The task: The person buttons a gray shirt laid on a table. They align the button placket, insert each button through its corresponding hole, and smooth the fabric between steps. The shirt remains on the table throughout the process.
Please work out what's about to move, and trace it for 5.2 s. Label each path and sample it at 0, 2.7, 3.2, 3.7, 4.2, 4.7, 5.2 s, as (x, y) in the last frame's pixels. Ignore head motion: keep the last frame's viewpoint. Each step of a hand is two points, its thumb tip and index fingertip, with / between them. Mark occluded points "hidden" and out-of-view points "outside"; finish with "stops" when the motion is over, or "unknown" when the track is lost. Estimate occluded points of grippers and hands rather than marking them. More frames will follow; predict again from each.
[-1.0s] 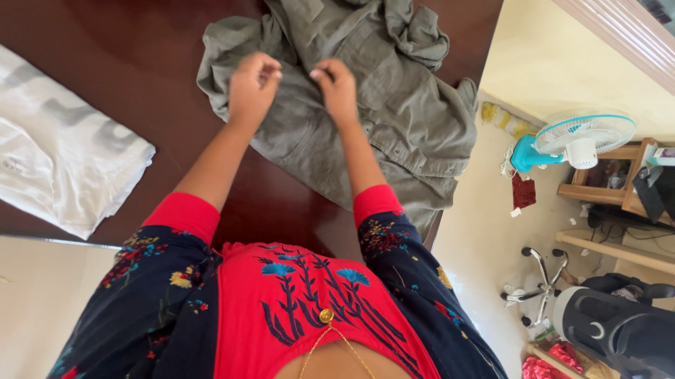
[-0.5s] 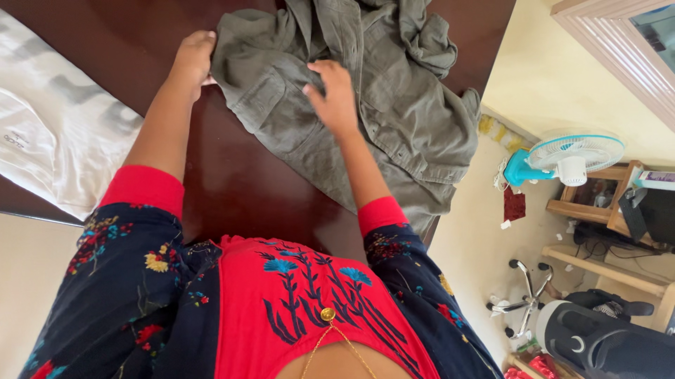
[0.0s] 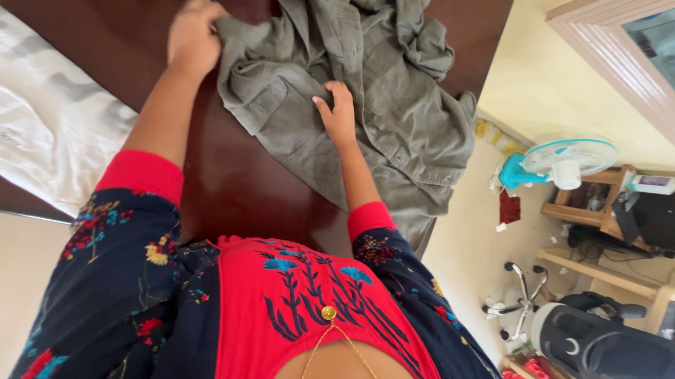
left hand: (216, 28)/(226, 18) (264, 16)/(256, 9) (308, 67)/(300, 53) (306, 65)/(301, 63) (313, 64)/(308, 64) stops
right hand: (315, 99)/(324, 87) (330, 80)/(332, 71) (342, 61)/(352, 54) (330, 71)/(341, 63) (353, 45)/(369, 40) (320, 61)/(331, 48) (322, 65)/(333, 55)

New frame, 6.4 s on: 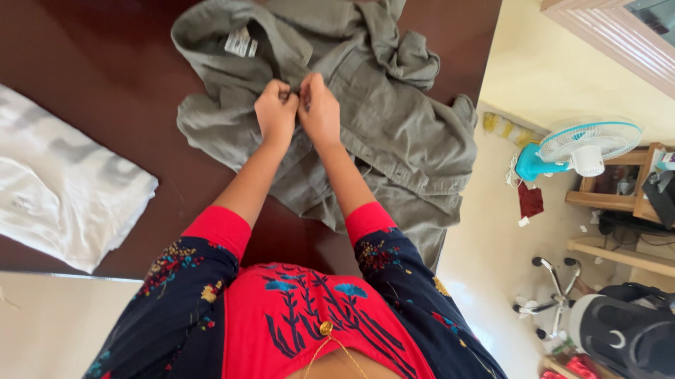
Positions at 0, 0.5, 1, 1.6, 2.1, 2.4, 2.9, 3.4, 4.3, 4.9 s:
left hand: (293, 92)/(289, 90) (296, 96)/(285, 78) (296, 98)/(285, 77) (293, 97)/(284, 84) (289, 97)/(276, 83) (291, 98)/(275, 80) (288, 101)/(273, 83) (291, 99)/(272, 85) (289, 101)/(271, 91) (287, 101)/(271, 91)

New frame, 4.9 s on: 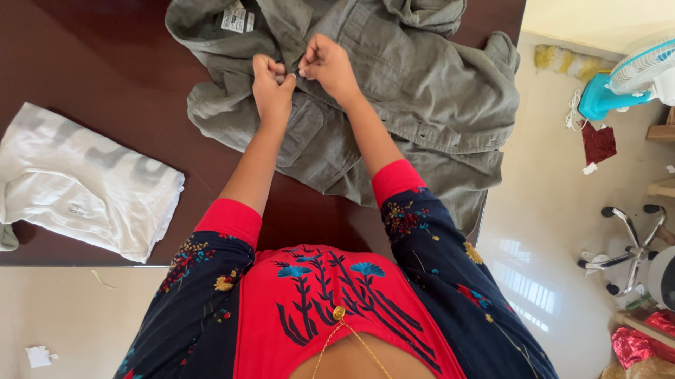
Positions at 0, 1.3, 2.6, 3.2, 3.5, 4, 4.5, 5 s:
left hand: (293, 77)/(275, 69) (290, 75)/(279, 70) (324, 189)/(307, 166) (328, 194)/(312, 173) (325, 179)/(323, 172) (345, 127)/(344, 119) (335, 110)/(332, 96) (342, 103)/(336, 100)
right hand: (304, 69)/(310, 57) (320, 104)/(307, 78) (417, 201)/(424, 182) (430, 198)/(432, 184) (428, 188)/(430, 179) (401, 140)/(407, 134) (345, 89)/(349, 82) (347, 87)/(357, 82)

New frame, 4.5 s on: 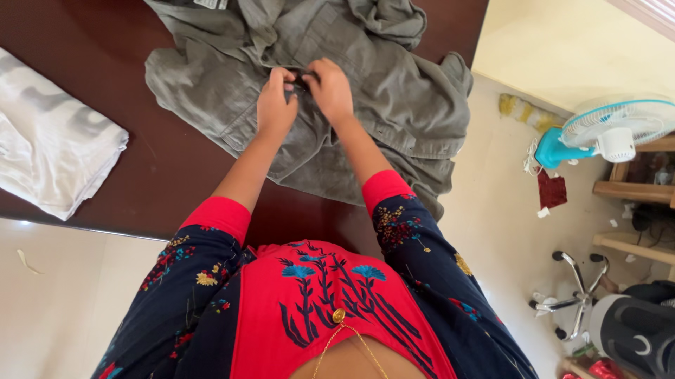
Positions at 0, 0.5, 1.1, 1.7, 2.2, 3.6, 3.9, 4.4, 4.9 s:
left hand: (293, 95)/(291, 79) (304, 93)/(298, 88) (304, 94)/(298, 94) (302, 91)/(290, 83) (299, 89)/(279, 80) (300, 98)/(282, 79) (300, 100)/(282, 82) (326, 126)/(314, 118) (336, 135)/(333, 128)
right hand: (305, 77)/(310, 70) (308, 76)/(318, 73) (306, 82)/(314, 80) (307, 91)/(309, 86) (306, 95)/(307, 90) (309, 98)/(304, 90) (334, 99)/(330, 87) (345, 118)/(341, 107) (355, 110)/(353, 100)

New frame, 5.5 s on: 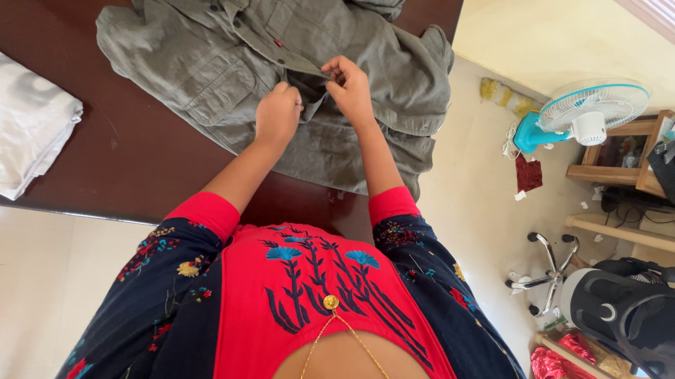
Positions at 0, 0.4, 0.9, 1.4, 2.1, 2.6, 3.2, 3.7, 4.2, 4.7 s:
gray button-up shirt: (290, 65) (291, 66) (291, 64) (291, 64) (291, 65) (298, 58) (296, 61) (298, 74) (346, 125) (341, 112)
left hand: (299, 104)/(296, 103) (300, 109)/(296, 100) (315, 95)/(306, 88) (313, 95)/(304, 88) (312, 91)/(298, 88) (314, 86)/(301, 82) (312, 91)/(300, 84) (310, 101)/(297, 90) (348, 171)/(341, 169) (354, 144)/(343, 132)
right hand: (329, 84)/(326, 72) (326, 90)/(324, 76) (323, 92)/(323, 76) (323, 96)/(321, 81) (319, 90)/(324, 77) (321, 81)/(329, 69) (346, 104)/(348, 100) (383, 155)/(387, 154) (419, 183)/(421, 181) (415, 156)/(417, 153)

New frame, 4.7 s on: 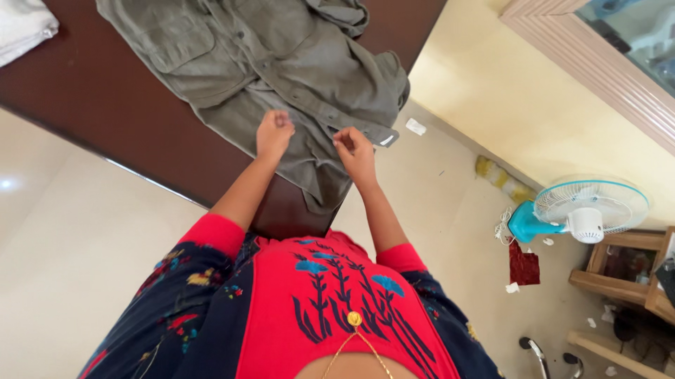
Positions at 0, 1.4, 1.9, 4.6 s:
gray button-up shirt: (264, 68) (276, 66) (280, 57) (321, 122)
left hand: (291, 126)/(285, 115) (313, 100)/(302, 95) (302, 98)/(298, 96) (288, 104)/(285, 118)
right hand: (337, 140)/(339, 136) (315, 86)/(319, 83) (313, 87)/(311, 81) (299, 92)/(300, 98)

